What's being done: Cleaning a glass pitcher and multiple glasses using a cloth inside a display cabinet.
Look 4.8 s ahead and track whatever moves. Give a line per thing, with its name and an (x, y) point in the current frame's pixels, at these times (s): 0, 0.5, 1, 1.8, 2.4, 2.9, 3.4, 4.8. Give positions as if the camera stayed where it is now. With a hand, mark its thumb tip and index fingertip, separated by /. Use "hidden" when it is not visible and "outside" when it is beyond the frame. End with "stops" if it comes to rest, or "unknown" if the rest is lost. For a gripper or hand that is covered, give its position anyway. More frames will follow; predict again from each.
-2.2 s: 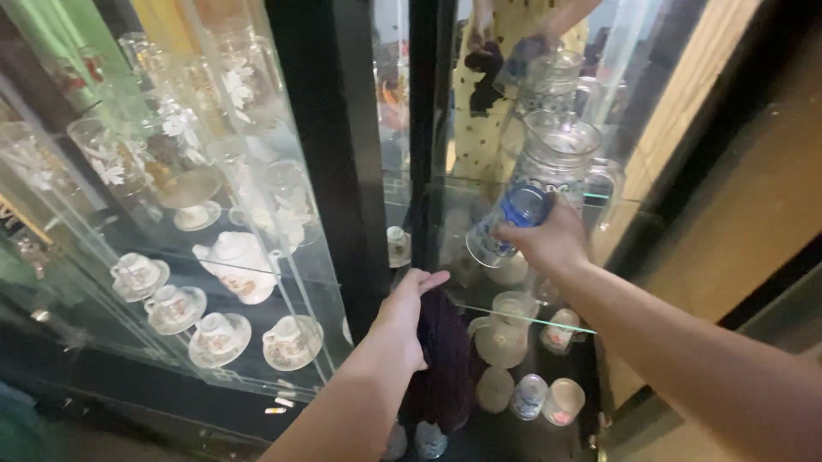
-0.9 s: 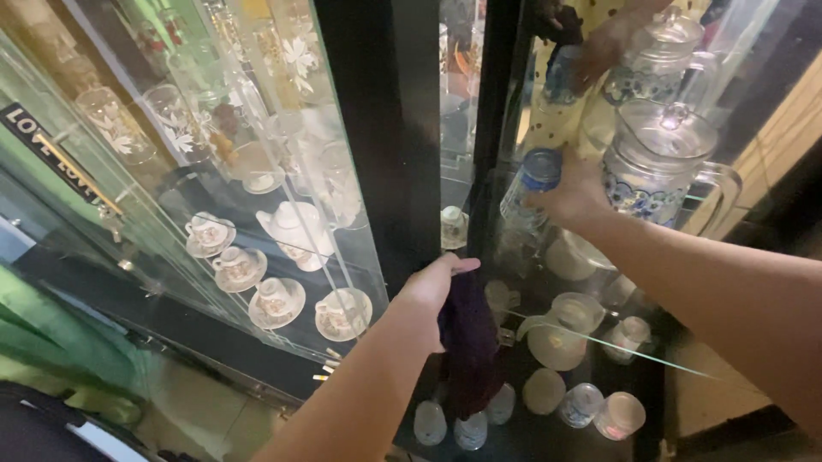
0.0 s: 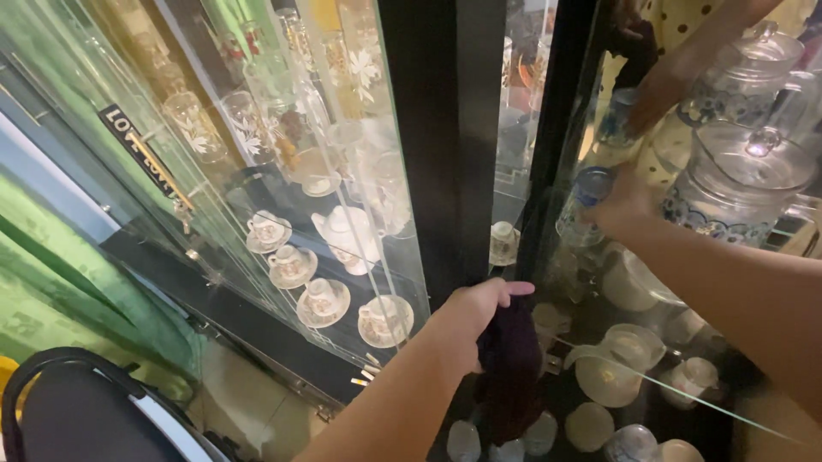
dark purple cloth: (510, 366) (510, 367) (505, 368) (505, 359) (474, 359) (403, 432) (407, 434) (412, 440)
blue floral drinking glass: (586, 205) (586, 197) (581, 199) (580, 189) stops
blue floral drinking glass: (506, 450) (506, 450) (506, 450) (506, 450) (506, 450) (506, 450) (506, 450) (480, 371)
left hand: (502, 305)/(532, 289) (499, 307)/(531, 296) (495, 308)/(525, 296) (498, 303)/(528, 291) (471, 313)/(504, 303) (410, 382)/(404, 358) (407, 400)/(379, 368) (424, 403)/(420, 386)
right hand: (580, 219)/(616, 176) (583, 212)/(612, 171) (579, 210)/(618, 172) (566, 206)/(610, 161) (573, 299)/(583, 285) (528, 419)/(532, 402) (501, 429)/(501, 400) (516, 376)/(515, 365)

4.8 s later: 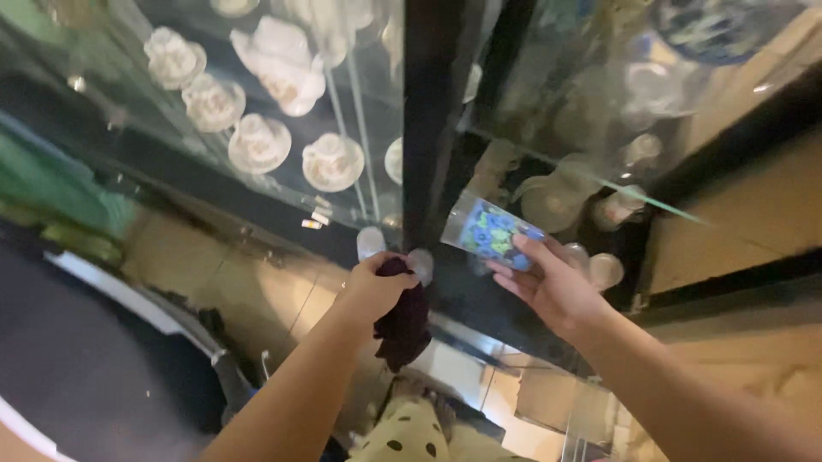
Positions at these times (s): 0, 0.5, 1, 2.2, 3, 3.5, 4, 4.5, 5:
dark purple cloth: (403, 318) (548, 281) (640, 307) outside outside outside outside hidden outside
blue floral drinking glass: (492, 232) outside hidden hidden hidden hidden hidden hidden hidden
left hand: (415, 281)/(407, 265) (579, 182)/(536, 154) (705, 90)/(708, 140) (628, 46)/(749, 107) outside/(725, 54) outside/(768, 58) outside outside/(762, 77) outside
right hand: (522, 241)/(515, 234) (652, 196)/(596, 187) outside/(673, 177) unknown

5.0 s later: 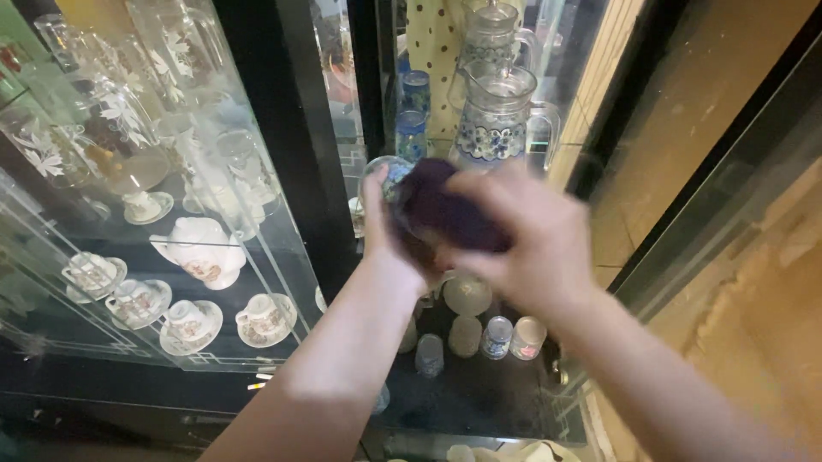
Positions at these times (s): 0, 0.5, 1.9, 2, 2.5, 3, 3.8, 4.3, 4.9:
dark purple cloth: (447, 208) (481, 176) (496, 178) (495, 198) (478, 249) (482, 159) (484, 266) (486, 271) (489, 285)
blue floral drinking glass: (393, 184) (446, 233) (441, 239) (433, 228) (450, 220) (435, 216) (453, 223) (451, 212) (439, 191)
left hand: (378, 162)/(445, 169) (424, 183)/(464, 201) (462, 184)/(437, 192) (430, 172)/(435, 183) (419, 161)/(445, 179) (434, 153)/(440, 162) (477, 168)/(460, 170) (485, 163)/(412, 170) (380, 139)/(453, 150)
right hand: (453, 218)/(481, 169) (445, 183)/(472, 145) (479, 165)/(523, 140) (510, 155)/(536, 148) (499, 175)/(498, 164) (448, 181)/(488, 116) (500, 173)/(497, 156) (510, 184)/(490, 178) (484, 197)/(465, 198)

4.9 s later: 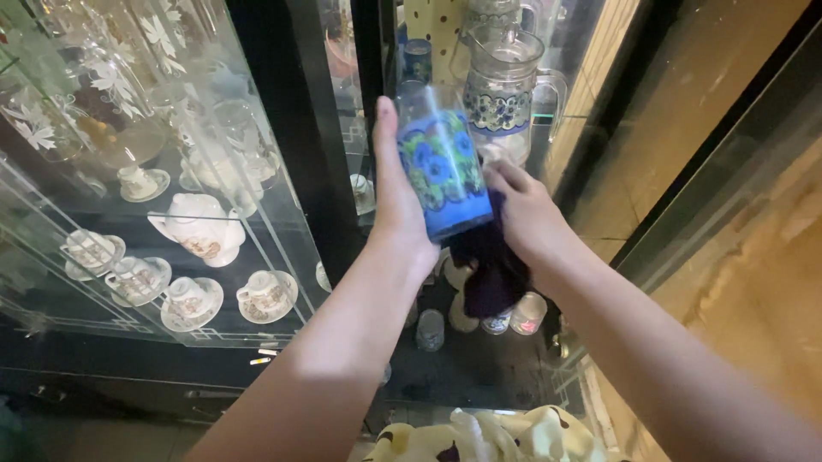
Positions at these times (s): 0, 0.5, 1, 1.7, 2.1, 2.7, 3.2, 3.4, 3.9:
dark purple cloth: (492, 263) (538, 110) (535, 193) (541, 236) (533, 199) (526, 217) (543, 129) (505, 117) (485, 256)
blue floral drinking glass: (439, 164) (476, 186) (504, 173) (464, 104) (492, 159) (408, 152) (425, 140) (454, 151) (437, 190)
left hand: (376, 107)/(454, 121) (446, 102)/(468, 124) (557, 150)/(490, 111) (413, 49)/(487, 38) (487, 82)/(522, 100) (334, 115)/(401, 125) (379, 65)/(425, 81) (391, 77)/(470, 91) (382, 132)/(445, 142)
right hand: (487, 171)/(467, 173) (502, 144)/(514, 107) (569, 134)/(544, 126) (576, 167)/(520, 185) (544, 112)/(528, 84) (553, 147)/(537, 139) (561, 114)/(552, 101) (528, 92)/(510, 74) (508, 160)/(507, 148)

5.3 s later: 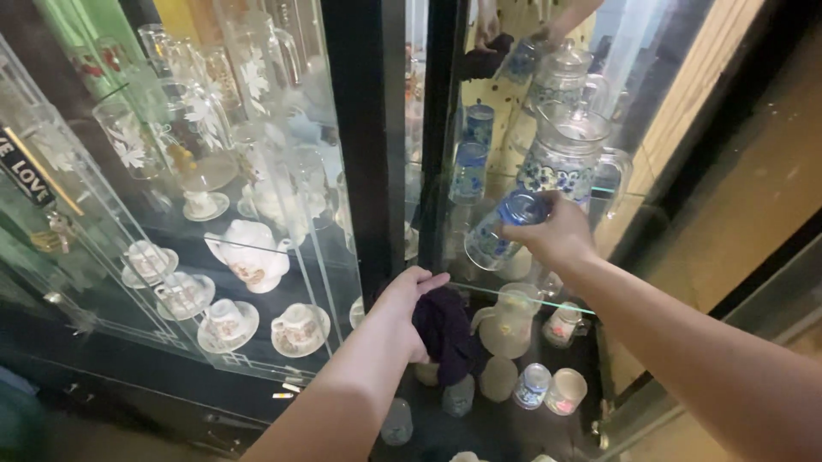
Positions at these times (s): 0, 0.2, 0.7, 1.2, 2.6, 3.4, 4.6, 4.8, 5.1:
dark purple cloth: (446, 331) (446, 330) (444, 313) (442, 309) (439, 310) (433, 316) (414, 426) (421, 420) (430, 415)
blue floral drinking glass: (505, 230) (493, 224) (478, 199) (475, 192) (474, 189) (470, 189) (478, 209) stops
left hand: (428, 274)/(453, 276) (428, 273)/(450, 276) (427, 257)/(450, 259) (428, 256)/(452, 259) (427, 257)/(451, 260) (421, 265)/(445, 267) (412, 381)/(429, 385) (421, 379)/(434, 383) (427, 378)/(443, 382)
right hand: (499, 234)/(537, 203) (492, 230)/(522, 197) (481, 204)/(498, 175) (478, 199)/(487, 173) (478, 202)/(491, 160) (477, 201)/(492, 156) (538, 377)/(545, 359) (533, 387)/(545, 359) (528, 381)/(538, 352)

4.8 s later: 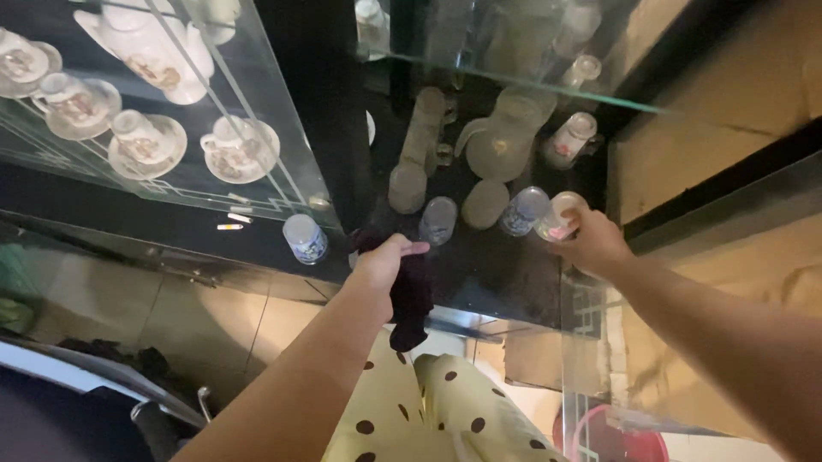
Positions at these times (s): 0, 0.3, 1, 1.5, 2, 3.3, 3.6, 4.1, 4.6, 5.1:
dark purple cloth: (408, 293) (420, 285) (428, 271) (429, 279) (429, 286) (656, 41) outside hidden outside hidden
blue floral drinking glass: (524, 212) (524, 212) (518, 205) (526, 210) (537, 198) hidden hidden hidden hidden hidden
left hand: (407, 244)/(425, 248) (415, 241)/(436, 246) (428, 235)/(441, 238) (427, 241)/(440, 246) (428, 201)/(447, 225) outside/(728, 133) unknown
right hand: (551, 248)/(568, 215) (541, 240)/(557, 206) (524, 229)/(534, 180) (538, 224)/(545, 193) (573, 220)/(552, 230) (747, 124)/(609, 163) outside unknown

